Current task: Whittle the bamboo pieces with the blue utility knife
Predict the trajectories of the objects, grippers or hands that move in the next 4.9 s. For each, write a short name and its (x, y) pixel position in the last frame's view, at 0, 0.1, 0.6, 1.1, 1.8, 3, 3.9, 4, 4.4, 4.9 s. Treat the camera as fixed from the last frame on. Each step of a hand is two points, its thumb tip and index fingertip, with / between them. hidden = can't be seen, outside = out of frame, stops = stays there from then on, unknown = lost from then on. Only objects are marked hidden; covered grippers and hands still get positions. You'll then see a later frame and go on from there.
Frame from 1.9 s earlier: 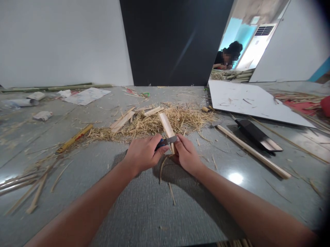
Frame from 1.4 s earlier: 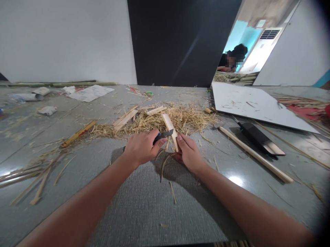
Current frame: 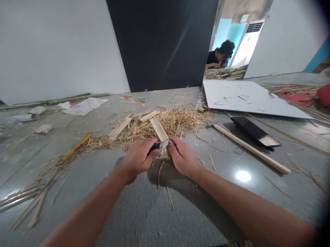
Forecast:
blue utility knife: (155, 146) (156, 147) (156, 146) (159, 147) (158, 148) (157, 146) (161, 148) (159, 143) (157, 143) (161, 151)
short flat bamboo piece: (161, 134) (161, 134) (165, 142) (167, 142) (167, 140) (170, 139) (170, 138) (172, 139) (171, 138) (169, 139)
left hand: (159, 150)/(159, 143) (160, 152)/(160, 145) (157, 151)/(162, 139) (160, 152)/(164, 140) (162, 150)/(161, 139) (159, 151)/(160, 141) (163, 150)/(164, 140) (155, 143)/(156, 136) (157, 148)/(158, 135) (161, 155)/(165, 142)
right hand: (168, 141)/(169, 151) (167, 143)/(168, 151) (163, 153)/(162, 142) (165, 149)/(163, 143) (161, 146)/(166, 148) (160, 146)/(166, 146) (162, 143)/(168, 151) (164, 141)/(171, 151) (162, 145)/(166, 148) (162, 148)/(165, 149)

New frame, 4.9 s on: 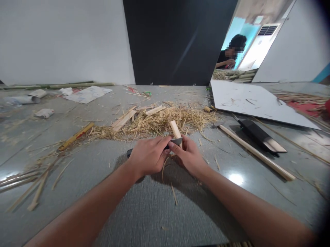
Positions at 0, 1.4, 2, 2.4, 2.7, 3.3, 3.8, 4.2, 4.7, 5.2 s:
blue utility knife: (167, 146) (156, 129) (170, 148) (168, 147) (165, 145) (118, 116) (149, 136) (150, 138) (157, 142) (176, 157)
short flat bamboo piece: (177, 134) (180, 135) (176, 137) (174, 135) (173, 135) (174, 139) (173, 146) (177, 144) (181, 132) (187, 145)
left hand: (168, 150)/(172, 138) (156, 135)/(155, 123) (166, 155)/(172, 139) (165, 153)/(171, 138) (163, 150)/(166, 136) (128, 118)/(125, 118) (159, 138)/(157, 130) (160, 138)/(155, 137) (167, 144)/(162, 141) (180, 163)/(174, 159)
right hand: (170, 143)/(172, 144) (172, 138)/(178, 148) (167, 149)/(169, 145) (167, 148)/(168, 145) (167, 147)/(174, 151) (165, 151)/(175, 152) (176, 137)/(168, 148) (188, 124)/(175, 139) (186, 129)/(183, 133) (186, 128)/(181, 139)

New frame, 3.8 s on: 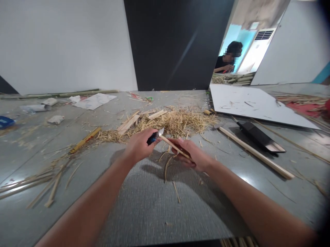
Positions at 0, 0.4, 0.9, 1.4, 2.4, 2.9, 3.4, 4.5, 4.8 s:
blue utility knife: (153, 139) (154, 140) (160, 144) (178, 157) (181, 158) (174, 152) (171, 146) stops
short flat bamboo piece: (175, 148) (179, 146) (181, 134) (188, 146) (188, 148) (186, 151) (184, 153) (178, 144) (176, 143)
left hand: (162, 140)/(159, 133) (163, 140)/(158, 140) (170, 145)/(164, 143) (182, 162)/(176, 160) (181, 159)/(176, 158) (176, 153)/(170, 154) (174, 150)/(169, 152) (171, 149)/(169, 144) (167, 151)/(167, 147)
right hand: (177, 139)/(170, 149) (188, 127)/(176, 141) (186, 131)/(184, 135) (187, 130)/(182, 141) (184, 133)/(182, 146) (182, 135)/(181, 150) (181, 135)/(181, 152) (173, 147)/(174, 148) (167, 150)/(171, 150)

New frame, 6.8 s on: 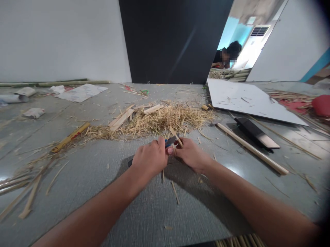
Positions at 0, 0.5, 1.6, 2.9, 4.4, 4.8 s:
blue utility knife: (167, 143) (168, 143) (159, 136) (165, 142) (165, 139) (166, 143)
short flat bamboo piece: (177, 137) (178, 134) (185, 136) (177, 137) (184, 132) (182, 133)
left hand: (166, 149)/(161, 147) (171, 149)/(167, 149) (164, 141)/(162, 134) (168, 148)/(166, 138) (166, 144)/(164, 133) (167, 149)/(167, 142)
right hand: (165, 151)/(171, 150) (169, 152)/(174, 149) (191, 164)/(187, 148) (173, 153)/(175, 146) (171, 140)/(178, 145) (170, 144)/(173, 147)

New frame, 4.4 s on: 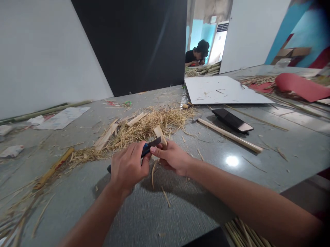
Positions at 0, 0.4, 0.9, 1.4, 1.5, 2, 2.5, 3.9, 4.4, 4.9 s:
blue utility knife: (146, 148) (150, 150) (148, 151) (143, 152) (137, 149) (143, 148) (136, 148) (146, 153) (147, 150) (146, 148)
short flat bamboo piece: (161, 137) (159, 138) (158, 139) (159, 140) (161, 138) (157, 139) (149, 146) (153, 145) stops
left hand: (148, 152)/(146, 142) (150, 156)/(150, 149) (151, 156)/(149, 152) (145, 154)/(147, 158) (141, 152)/(145, 155) (147, 153)/(146, 144) (145, 149)/(142, 138) (150, 157)/(151, 145) (151, 155)/(148, 146) (146, 152)/(147, 146)
right hand: (149, 148)/(159, 151) (148, 152)/(154, 154) (150, 150)/(157, 150) (148, 154)/(159, 155) (149, 153)/(161, 151) (155, 145)/(154, 148) (152, 150)/(147, 147) (150, 154)/(152, 144) (147, 155)/(152, 147) (148, 153)/(152, 148)

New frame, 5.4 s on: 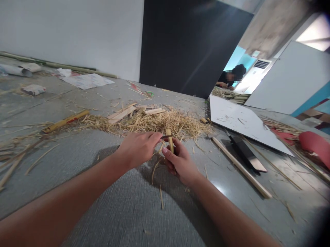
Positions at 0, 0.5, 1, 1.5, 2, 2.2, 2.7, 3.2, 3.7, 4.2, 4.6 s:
left hand: (157, 141)/(159, 140) (159, 143)/(157, 143) (159, 143)/(156, 142) (158, 142)/(154, 142) (159, 143)/(155, 144) stops
right hand: (163, 148)/(164, 142) (160, 151)/(162, 147) (160, 151)/(161, 145) (160, 150)/(161, 145) (158, 153)/(162, 145) (157, 155)/(162, 146) (157, 156)/(162, 146) stops

